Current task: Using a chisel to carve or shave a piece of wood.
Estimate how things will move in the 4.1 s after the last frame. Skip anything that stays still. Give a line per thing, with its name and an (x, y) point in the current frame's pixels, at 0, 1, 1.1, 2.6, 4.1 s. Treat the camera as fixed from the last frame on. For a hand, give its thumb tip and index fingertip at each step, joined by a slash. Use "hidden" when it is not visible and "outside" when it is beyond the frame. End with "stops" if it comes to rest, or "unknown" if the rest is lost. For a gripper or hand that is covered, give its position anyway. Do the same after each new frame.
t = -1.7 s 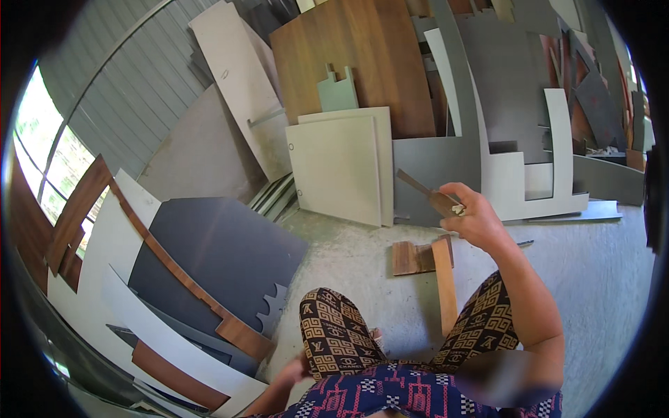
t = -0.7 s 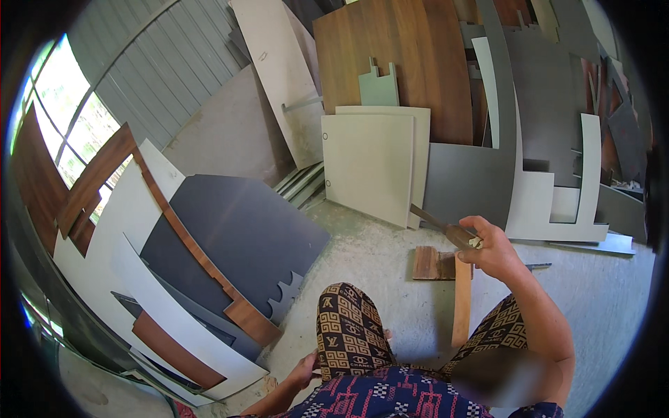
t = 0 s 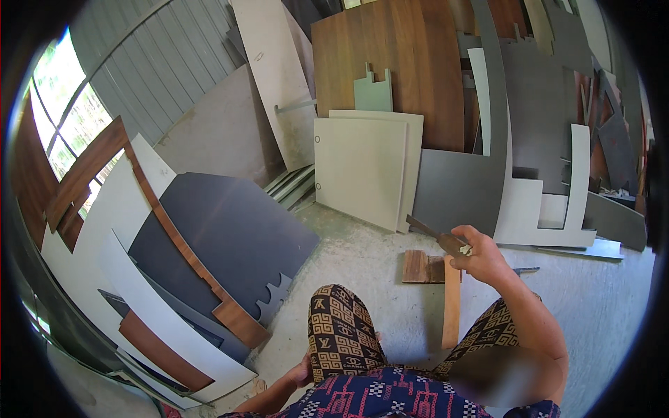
wood-handled chisel: (440, 238) (440, 243) (438, 243) (445, 251) (427, 256)
right hand: (455, 263)/(457, 233) (456, 266)/(455, 238) (455, 267)/(454, 238) (460, 270)/(458, 249) (435, 273)/(434, 260)

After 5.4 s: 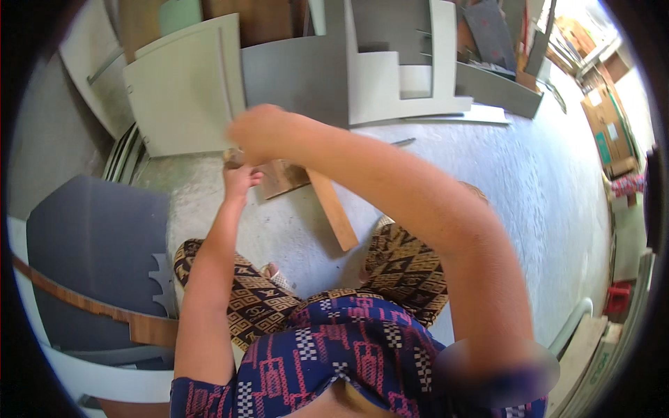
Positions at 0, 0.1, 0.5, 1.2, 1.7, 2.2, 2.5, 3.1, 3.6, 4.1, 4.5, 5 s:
wood-handled chisel: (235, 160) (253, 157) (270, 159) (266, 156) (274, 153) (279, 147) (277, 149) (273, 154) (273, 154) (273, 153) stops
long light-brown wooden bar: (330, 206) (330, 206) (333, 194) (335, 190) (303, 119) (269, 137) (276, 165) (277, 135) (289, 134) (318, 132) (312, 119) (284, 133)
left hand: (264, 155)/(262, 155) (264, 153)/(261, 154) (280, 158)/(274, 155) (282, 157)/(273, 152) (287, 157)/(281, 150) (292, 151)/(284, 143) (290, 149)/(284, 140) (288, 154)/(280, 149) stops
right hand: (273, 160)/(269, 146) (296, 163)/(299, 145) (339, 235)/(359, 203) (338, 224)/(346, 211) (323, 183)/(338, 147) (322, 203)/(334, 158) (336, 211)/(340, 171) (321, 205)/(333, 158) (325, 202)/(338, 160) (334, 186)/(348, 160) (335, 182)/(351, 144) (330, 199)/(339, 164)

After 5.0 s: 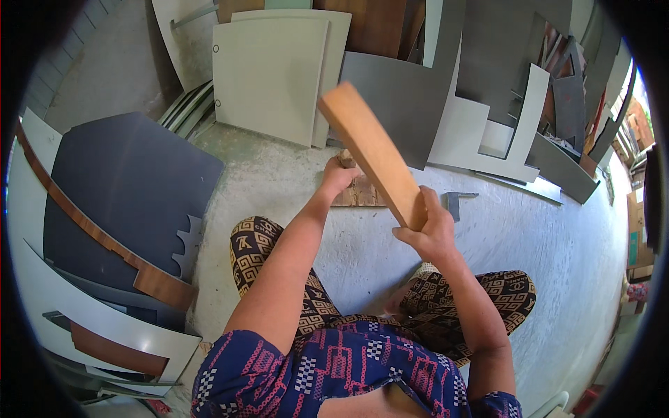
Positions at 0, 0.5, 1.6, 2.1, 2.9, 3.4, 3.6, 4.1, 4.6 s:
wood-handled chisel: (347, 162) (349, 166) (345, 167) (354, 167) (370, 168) stops
long light-brown wooden bar: (380, 159) (392, 154) (379, 177) (376, 178) (423, 167) (415, 170) (413, 164) (425, 172) (412, 163)
left hand: (359, 168)/(354, 162) (362, 172)/(358, 166) (361, 170)/(361, 165) (360, 170)/(361, 161) (381, 178)/(380, 167) stops
right hand: (399, 231)/(415, 201) (401, 230)/(419, 196) (401, 236)/(414, 199) (399, 235)/(414, 198) (425, 218)/(448, 187) (422, 234)/(439, 208) (422, 230)/(442, 205) (421, 226)/(437, 201) (419, 229)/(440, 196)

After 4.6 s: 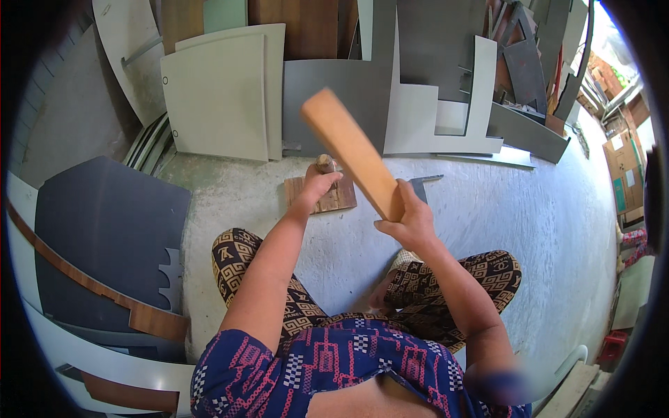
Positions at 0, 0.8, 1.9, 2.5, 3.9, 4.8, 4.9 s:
wood-handled chisel: (328, 168) (327, 171) (318, 171) (302, 176) (332, 176) (327, 177) (326, 178)
long light-brown wooden bar: (361, 159) (375, 157) (372, 159) (345, 151) (371, 159) (362, 171) (371, 164)
left hand: (339, 176)/(335, 169) (341, 178)/(335, 172) (335, 175)/(330, 170) (316, 184)/(312, 177) (344, 186)/(339, 178) stops
right hand: (380, 222)/(395, 185) (383, 217)/(400, 183) (381, 214)/(396, 184) (366, 220)/(384, 178) (382, 223)/(398, 183) (382, 232)/(394, 193) (384, 229)/(397, 188)

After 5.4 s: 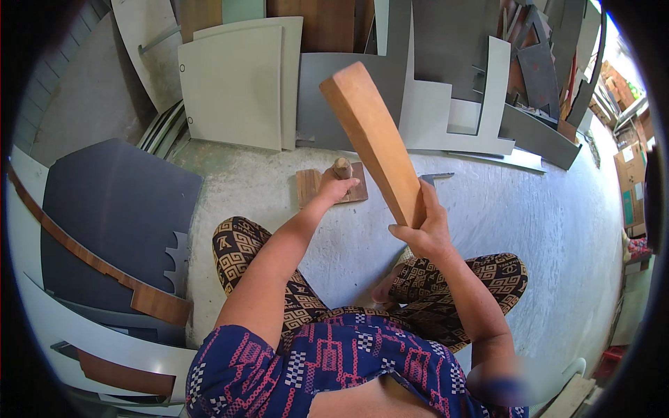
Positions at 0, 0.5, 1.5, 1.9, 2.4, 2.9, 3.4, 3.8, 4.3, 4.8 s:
wood-handled chisel: (343, 171) (342, 172) (294, 173) (272, 172) (246, 188) (247, 200) (268, 183) (279, 180) (296, 175) (296, 173)
long light-brown wooden bar: (379, 149) (368, 172) (395, 209) (371, 180) (320, 104) (338, 157) (365, 169) (357, 169) (327, 156) (304, 169)
left hand: (357, 181)/(352, 173) (356, 179)/(351, 172) (306, 182)/(295, 175) (287, 175)/(275, 169) (261, 189)/(254, 190) (249, 191)/(246, 190) (285, 180)/(280, 175) (295, 178)/(288, 173) (308, 176)/(299, 168) (304, 173)/(300, 166)
right hand: (394, 226)/(413, 182) (391, 230)/(404, 195) (403, 235)/(414, 212) (384, 206)/(396, 181) (332, 137)/(329, 126) (332, 200)/(344, 173) (360, 211)/(372, 188) (355, 216)/(374, 188) (341, 226)/(362, 177) (330, 231)/(345, 184)

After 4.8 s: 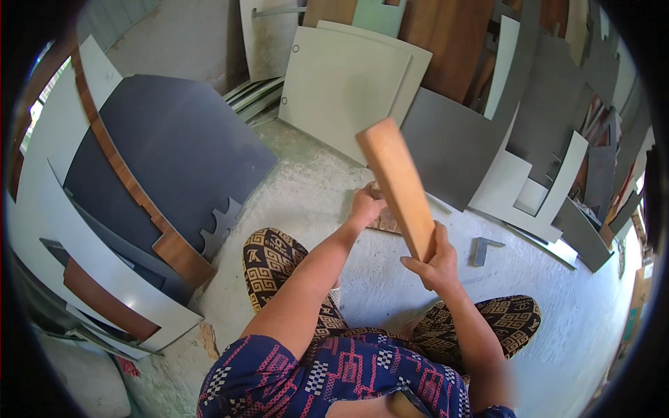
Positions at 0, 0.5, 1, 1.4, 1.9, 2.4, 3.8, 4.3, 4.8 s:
wood-handled chisel: (376, 192) (366, 190) (368, 193) (366, 188) (387, 198) (390, 197) (392, 203) (361, 182) (343, 187)
long light-brown wooden bar: (402, 193) (435, 191) (401, 213) (433, 216) (437, 218) (427, 211) (422, 209) (441, 229) (431, 248)
left hand: (384, 195)/(382, 188) (380, 196)/(374, 191) (385, 197)/(382, 190) (381, 192)/(375, 187) (399, 204)/(395, 197) (404, 204)/(399, 200) (406, 207)/(402, 203) (374, 188)/(369, 181) (355, 196)/(347, 189)
right hand: (405, 257)/(431, 220) (426, 247)/(448, 218) (410, 264)/(431, 233) (428, 253)/(449, 238) (432, 258)/(455, 242) (428, 262)/(450, 237) (430, 268)/(450, 241) (438, 263)/(457, 249) (427, 275)/(445, 260)

